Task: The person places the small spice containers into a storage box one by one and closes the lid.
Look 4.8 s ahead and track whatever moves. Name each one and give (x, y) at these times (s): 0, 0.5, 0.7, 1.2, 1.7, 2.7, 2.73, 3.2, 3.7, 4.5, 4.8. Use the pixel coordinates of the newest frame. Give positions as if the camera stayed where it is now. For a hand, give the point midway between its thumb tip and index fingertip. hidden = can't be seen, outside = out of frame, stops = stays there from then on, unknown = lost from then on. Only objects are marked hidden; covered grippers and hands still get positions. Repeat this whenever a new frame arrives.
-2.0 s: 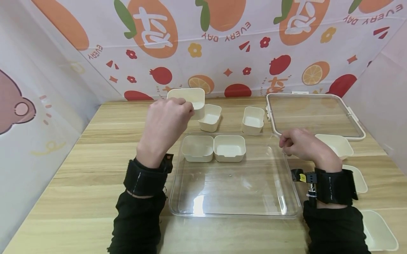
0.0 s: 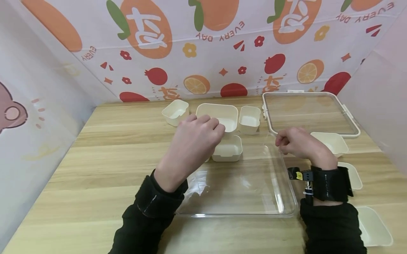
small cream spice container: (218, 118) (236, 120) (244, 122) (258, 125) (263, 132) (263, 144) (263, 144) (263, 145) (261, 147) stops
left hand: (200, 132) (219, 134) (227, 134) (246, 137) (254, 142) (253, 153) (253, 153) (254, 154) (251, 155) (248, 156) (248, 156)

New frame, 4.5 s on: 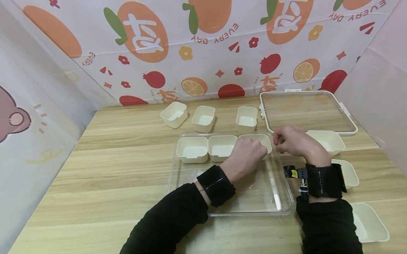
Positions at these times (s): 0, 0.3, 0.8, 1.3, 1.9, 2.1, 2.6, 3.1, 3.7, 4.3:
left hand: (245, 155) (244, 156) (244, 155) (244, 155) (251, 151) (251, 143) (202, 121) (185, 114) (163, 113) (161, 124)

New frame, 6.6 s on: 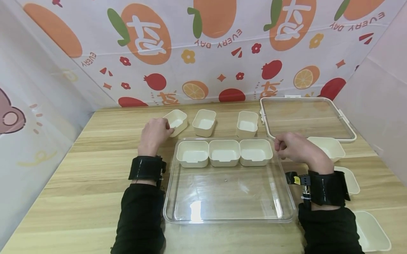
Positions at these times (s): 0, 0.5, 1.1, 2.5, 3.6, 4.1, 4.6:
small cream spice container: (176, 123) (175, 123) (172, 110) (195, 132) (199, 156) (200, 162) (197, 173)
left hand: (159, 130) (159, 129) (153, 122) (169, 146) (171, 169) (170, 176) (169, 185)

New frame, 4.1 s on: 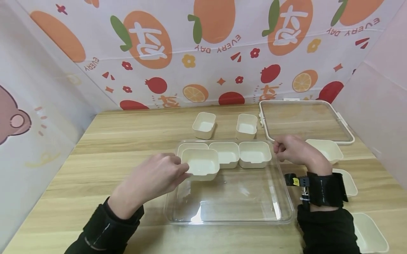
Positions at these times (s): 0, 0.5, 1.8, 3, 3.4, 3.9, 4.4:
small cream spice container: (200, 164) (197, 175) (192, 177) stops
left hand: (171, 177) (170, 187) (164, 188) (163, 188) (163, 188) (164, 188) (170, 179)

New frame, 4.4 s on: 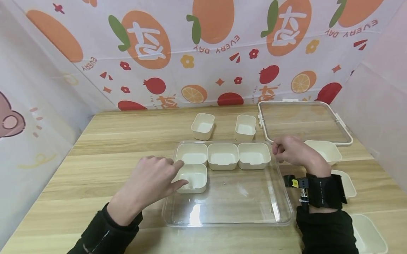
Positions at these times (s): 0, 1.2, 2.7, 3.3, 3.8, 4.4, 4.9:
left hand: (168, 180) (174, 141) (180, 129) (187, 125) (194, 128) (196, 128) (193, 130)

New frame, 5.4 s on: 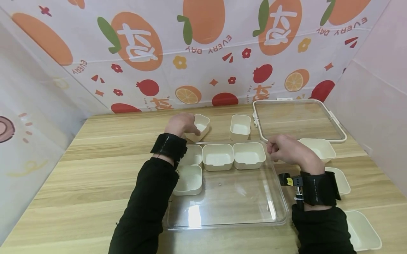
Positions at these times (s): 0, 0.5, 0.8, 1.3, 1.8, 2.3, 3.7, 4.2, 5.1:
small cream spice container: (198, 127) (198, 127) (198, 127) (198, 127) (198, 128) (202, 118) (229, 132) (231, 139) (232, 158)
left hand: (183, 133) (183, 134) (184, 134) (184, 133) (184, 133) (185, 125) (205, 139) (208, 146) (208, 162)

